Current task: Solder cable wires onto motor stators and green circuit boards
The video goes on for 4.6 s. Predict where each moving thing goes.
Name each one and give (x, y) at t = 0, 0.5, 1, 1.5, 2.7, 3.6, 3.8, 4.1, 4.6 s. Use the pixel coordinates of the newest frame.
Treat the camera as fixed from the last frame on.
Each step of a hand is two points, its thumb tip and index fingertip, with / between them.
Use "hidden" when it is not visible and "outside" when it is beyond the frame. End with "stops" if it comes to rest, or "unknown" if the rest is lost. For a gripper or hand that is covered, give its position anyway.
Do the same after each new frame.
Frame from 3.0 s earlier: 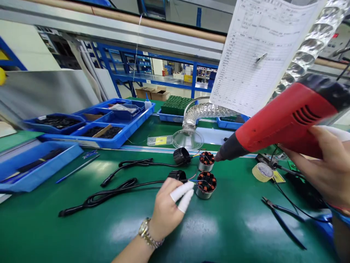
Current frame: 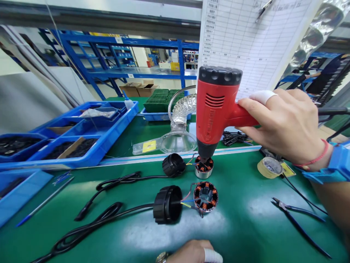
red heat gun: (218, 110) (216, 103) (214, 103) (210, 105) (211, 103) (199, 101) (198, 98) (202, 100) (238, 108)
right hand: (242, 122)/(241, 104) (236, 121)/(236, 101) (231, 118)/(233, 100) (227, 119)/(229, 101) (226, 118)/(231, 100) (222, 121)/(227, 97) (221, 121)/(226, 96) (224, 124)/(229, 97) (249, 135)/(262, 110)

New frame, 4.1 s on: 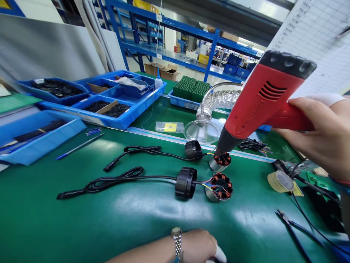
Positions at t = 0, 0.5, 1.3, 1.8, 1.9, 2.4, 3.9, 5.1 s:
red heat gun: (261, 99) (291, 116) (276, 109) (266, 113) (265, 111) (263, 112) (292, 125) (294, 134)
left hand: outside outside outside outside outside outside outside (170, 203)/(179, 200)
right hand: (277, 127)/(294, 103) (293, 143)/(320, 124) (287, 135)/(306, 116) (280, 133)/(297, 117) (276, 131)/(292, 116) (282, 132)/(297, 115) (307, 157)/(332, 136) (324, 168)/outside

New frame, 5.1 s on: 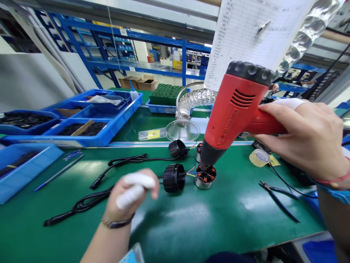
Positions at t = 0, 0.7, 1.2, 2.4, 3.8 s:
red heat gun: (234, 111) (232, 112) (237, 113) (239, 109) (259, 121)
left hand: (150, 188)/(158, 185) (153, 162)/(149, 158) (153, 166)/(150, 164) stops
right hand: (256, 130)/(265, 109) (252, 133)/(261, 111) (257, 133)/(268, 113) (261, 137)/(273, 111) (278, 150)/(293, 129)

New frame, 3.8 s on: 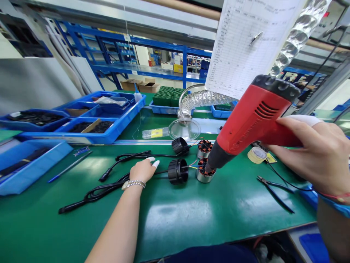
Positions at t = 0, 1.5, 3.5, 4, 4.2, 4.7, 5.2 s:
red heat gun: (255, 118) (226, 107) hidden outside stops
motor stator with black cap and cable: (178, 171) (178, 171) (178, 171) (210, 184) (286, 209) outside outside
left hand: (158, 162)/(154, 160) (158, 162)/(155, 160) (135, 178)/(131, 169) unknown
right hand: (269, 139)/(280, 120) (241, 121)/(246, 105) (228, 174)/(217, 160) (245, 215)/(245, 202) outside outside outside

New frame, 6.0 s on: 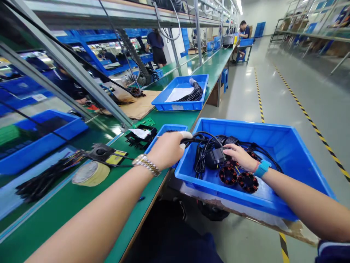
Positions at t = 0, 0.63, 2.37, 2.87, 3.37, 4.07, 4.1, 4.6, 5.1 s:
motor stator with black cap and cable: (215, 157) (211, 170) hidden hidden hidden hidden hidden hidden hidden
motor stator with black cap and cable: outside outside outside outside (240, 155) (244, 161) (243, 161) (230, 160) (227, 163)
left hand: (184, 145)/(192, 138) (181, 162)/(193, 161) unknown
right hand: (222, 151)/(220, 150) (217, 166)/(210, 160) outside outside (273, 180)/(274, 175) (270, 184)/(277, 187) (270, 182)/(276, 185) (239, 171)/(237, 156) (243, 169)/(247, 160)

